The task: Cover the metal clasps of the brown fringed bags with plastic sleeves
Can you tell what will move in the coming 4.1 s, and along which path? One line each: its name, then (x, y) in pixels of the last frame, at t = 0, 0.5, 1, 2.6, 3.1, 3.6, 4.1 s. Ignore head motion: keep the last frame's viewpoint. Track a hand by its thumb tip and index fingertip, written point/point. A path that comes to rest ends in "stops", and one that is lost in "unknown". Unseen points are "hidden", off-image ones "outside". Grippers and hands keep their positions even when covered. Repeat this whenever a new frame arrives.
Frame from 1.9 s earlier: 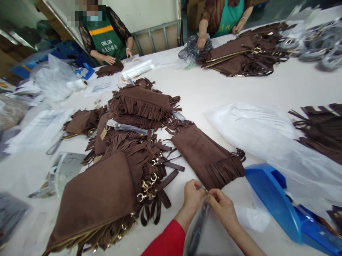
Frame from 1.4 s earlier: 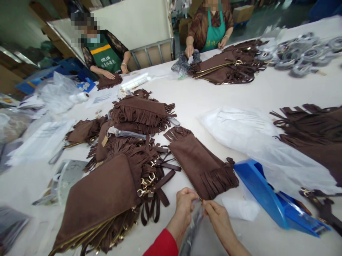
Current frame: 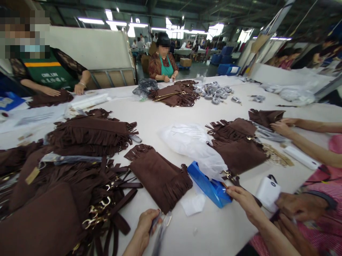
clear plastic sleeve: (161, 233) (162, 231) (156, 244) (157, 218) (156, 232) (155, 237) (154, 241)
left hand: (160, 208)/(159, 214) (159, 208)/(160, 214) (160, 214)/(159, 213) (150, 201)/(147, 202) (154, 216)/(153, 204) (154, 217)/(158, 215) (157, 218)/(157, 214)
right hand: (228, 189)/(228, 193) (234, 202)/(233, 204) (175, 216)/(175, 221) (156, 184)/(155, 187) (158, 209)/(160, 213) (159, 213)/(159, 215) (161, 217)/(159, 219)

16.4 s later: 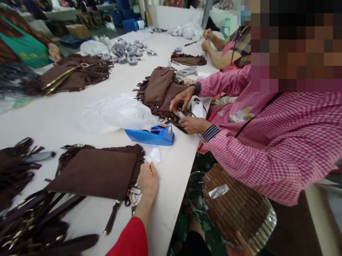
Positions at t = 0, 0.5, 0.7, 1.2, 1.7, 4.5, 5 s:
brown fringed bag: (96, 172) (96, 172) (96, 172) (96, 172) (96, 172) (96, 172) (112, 177)
clear plastic sleeve: (219, 191) (219, 191) (219, 191) (220, 187) outside hidden (166, 168)
small stack of plastic sleeves: (153, 156) (155, 157) (155, 157) (154, 158) (155, 157) (155, 159) (154, 165)
left hand: (151, 165)/(151, 169) (151, 165)/(150, 168) (152, 165)/(150, 167) (152, 165)/(151, 167) (152, 164)/(151, 167) (158, 165)/(156, 166) (119, 220)/(119, 210)
right hand: (235, 232)/(235, 240) (243, 231)/(237, 230) (242, 232)/(233, 233) (218, 193)/(215, 190) (240, 248)/outside unknown

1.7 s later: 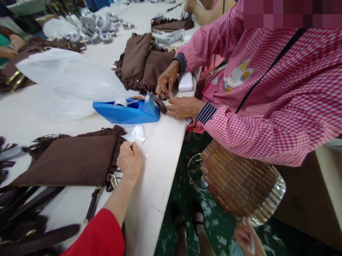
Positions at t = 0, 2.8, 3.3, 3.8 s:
brown fringed bag: (69, 161) (69, 161) (86, 162) (96, 176)
clear plastic sleeve: (249, 236) hidden (153, 148) (152, 188)
left hand: (134, 144)/(133, 147) (141, 145)/(139, 146) (98, 206)/(99, 196) (131, 203)/(131, 199)

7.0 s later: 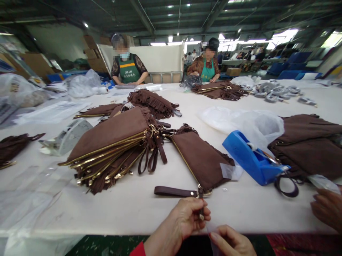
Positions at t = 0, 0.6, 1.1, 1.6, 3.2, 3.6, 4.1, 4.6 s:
brown fringed bag: (202, 158) (202, 157) (202, 157) (202, 158) (208, 163) (207, 164) stops
clear plastic sleeve: hidden hidden (213, 240) (218, 235) (225, 223) (224, 227) (207, 226) (200, 221)
left hand: (203, 202)/(205, 203) (208, 204)/(208, 204) (208, 206)/(207, 204) (205, 194)/(206, 197) (216, 191)/(214, 195) (215, 194)/(212, 196) (217, 207)/(212, 205) (210, 205)/(212, 206)

